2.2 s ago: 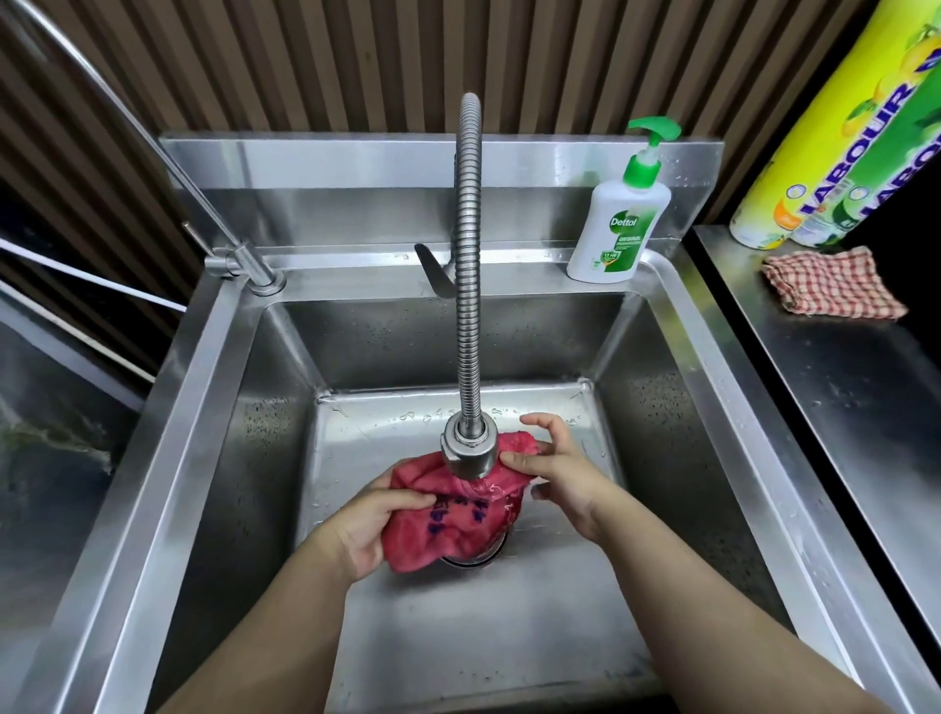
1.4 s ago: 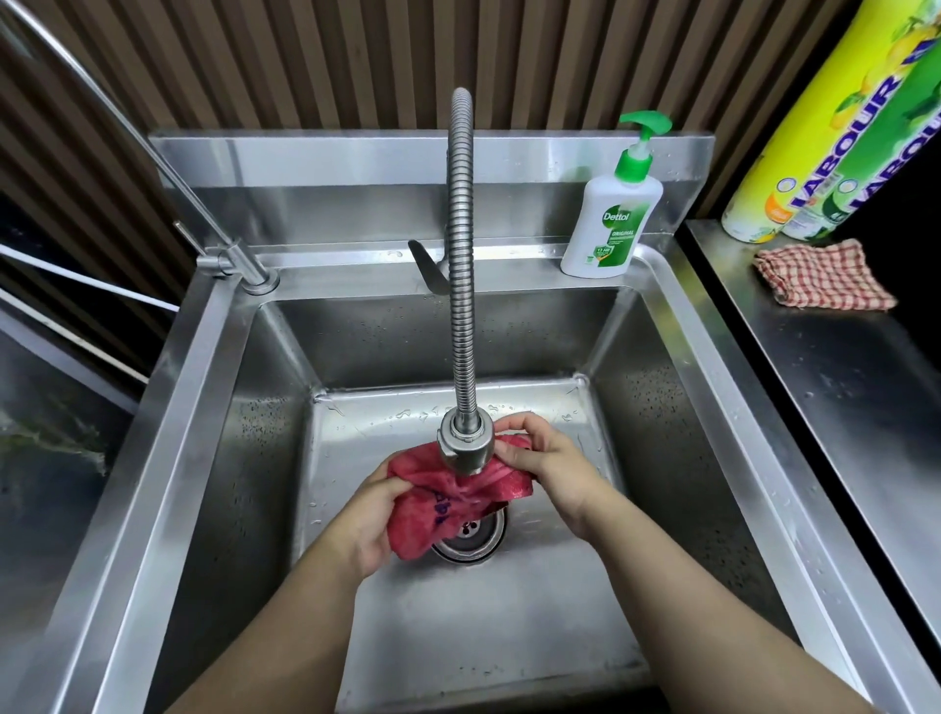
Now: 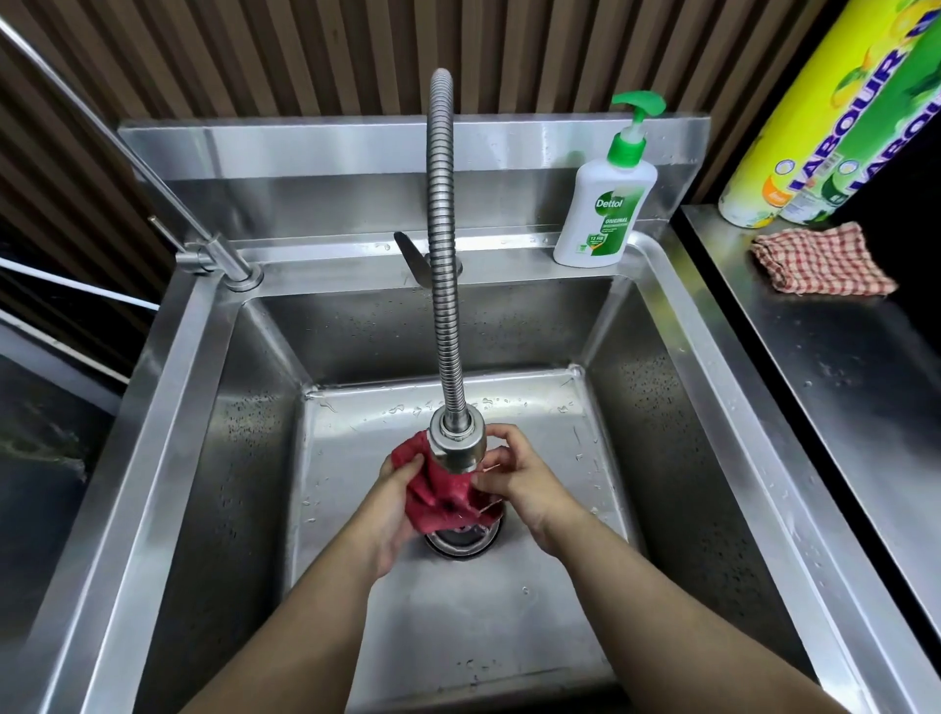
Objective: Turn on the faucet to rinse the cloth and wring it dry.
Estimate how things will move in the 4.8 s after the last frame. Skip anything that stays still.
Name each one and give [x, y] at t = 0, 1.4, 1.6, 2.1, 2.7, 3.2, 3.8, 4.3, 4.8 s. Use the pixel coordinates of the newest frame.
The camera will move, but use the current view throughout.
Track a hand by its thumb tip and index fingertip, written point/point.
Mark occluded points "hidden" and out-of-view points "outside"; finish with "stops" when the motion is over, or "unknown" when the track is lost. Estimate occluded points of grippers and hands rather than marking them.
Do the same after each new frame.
pink-red cloth: [444, 490] [430, 479] [430, 479] [425, 484] [444, 500] [450, 486] [446, 484] [455, 501] [453, 494]
left hand: [426, 457]/[431, 447] [442, 472]/[427, 433] [442, 473]/[429, 434] [432, 464]/[427, 431] [448, 477]/[435, 456] [435, 446]/[431, 454] [437, 448]/[426, 456] stops
right hand: [475, 488]/[470, 447] [417, 262]/[403, 252] [398, 250]/[390, 252] [463, 409]/[466, 399] [421, 544]/[429, 485] [439, 510]/[449, 467] [456, 515]/[462, 468] [455, 555]/[451, 526] [448, 513]/[454, 489]

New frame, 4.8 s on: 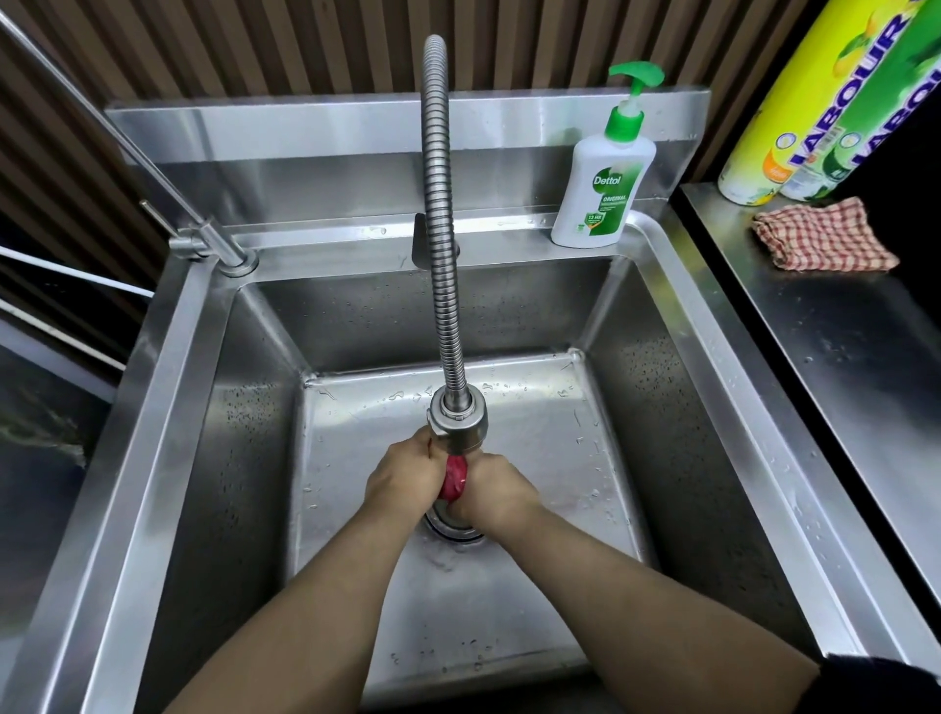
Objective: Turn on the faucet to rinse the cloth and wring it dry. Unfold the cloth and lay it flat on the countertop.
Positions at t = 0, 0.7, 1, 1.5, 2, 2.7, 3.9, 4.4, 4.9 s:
pink-red cloth: [454, 477] [452, 482] [442, 476] [454, 479] [455, 478] [550, 466] outside outside outside
left hand: [440, 435]/[441, 447] [442, 437]/[455, 421] [440, 398]/[447, 405] [472, 421]/[458, 427] [456, 428]/[438, 422] [529, 445]/[549, 461] outside outside outside
right hand: [450, 495]/[455, 472] [455, 509]/[467, 521] [428, 517]/[448, 517] [442, 518]/[452, 503] [439, 502]/[449, 495] [532, 496]/[574, 476] outside outside outside

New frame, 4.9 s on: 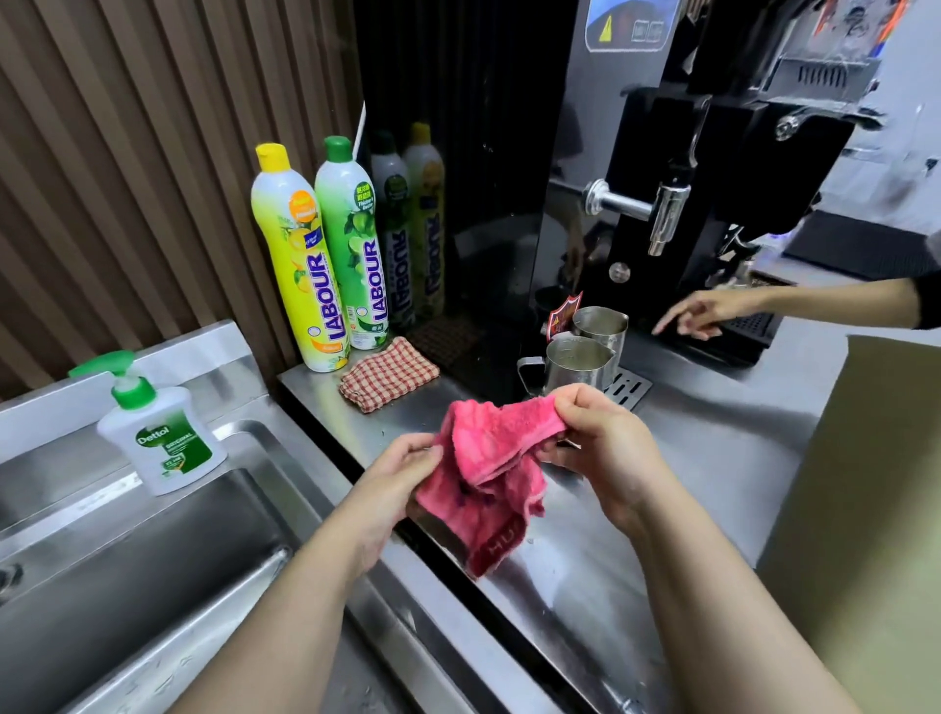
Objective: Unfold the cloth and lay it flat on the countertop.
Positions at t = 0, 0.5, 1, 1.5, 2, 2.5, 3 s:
pink-red cloth: [487, 471] [497, 400] [454, 432] [468, 460] [465, 499] [474, 483] [464, 477]
left hand: [449, 457]/[454, 444] [440, 383]/[452, 372] [440, 392]/[443, 385] [384, 450]/[420, 443] [457, 462]/[462, 423] [464, 448]/[470, 413] [428, 475]/[428, 444]
right hand: [547, 407]/[543, 415] [589, 392]/[583, 384] [528, 427]/[512, 414] [495, 499]/[485, 489] [474, 491]/[489, 447] [486, 493]/[498, 457] [468, 503]/[483, 470]

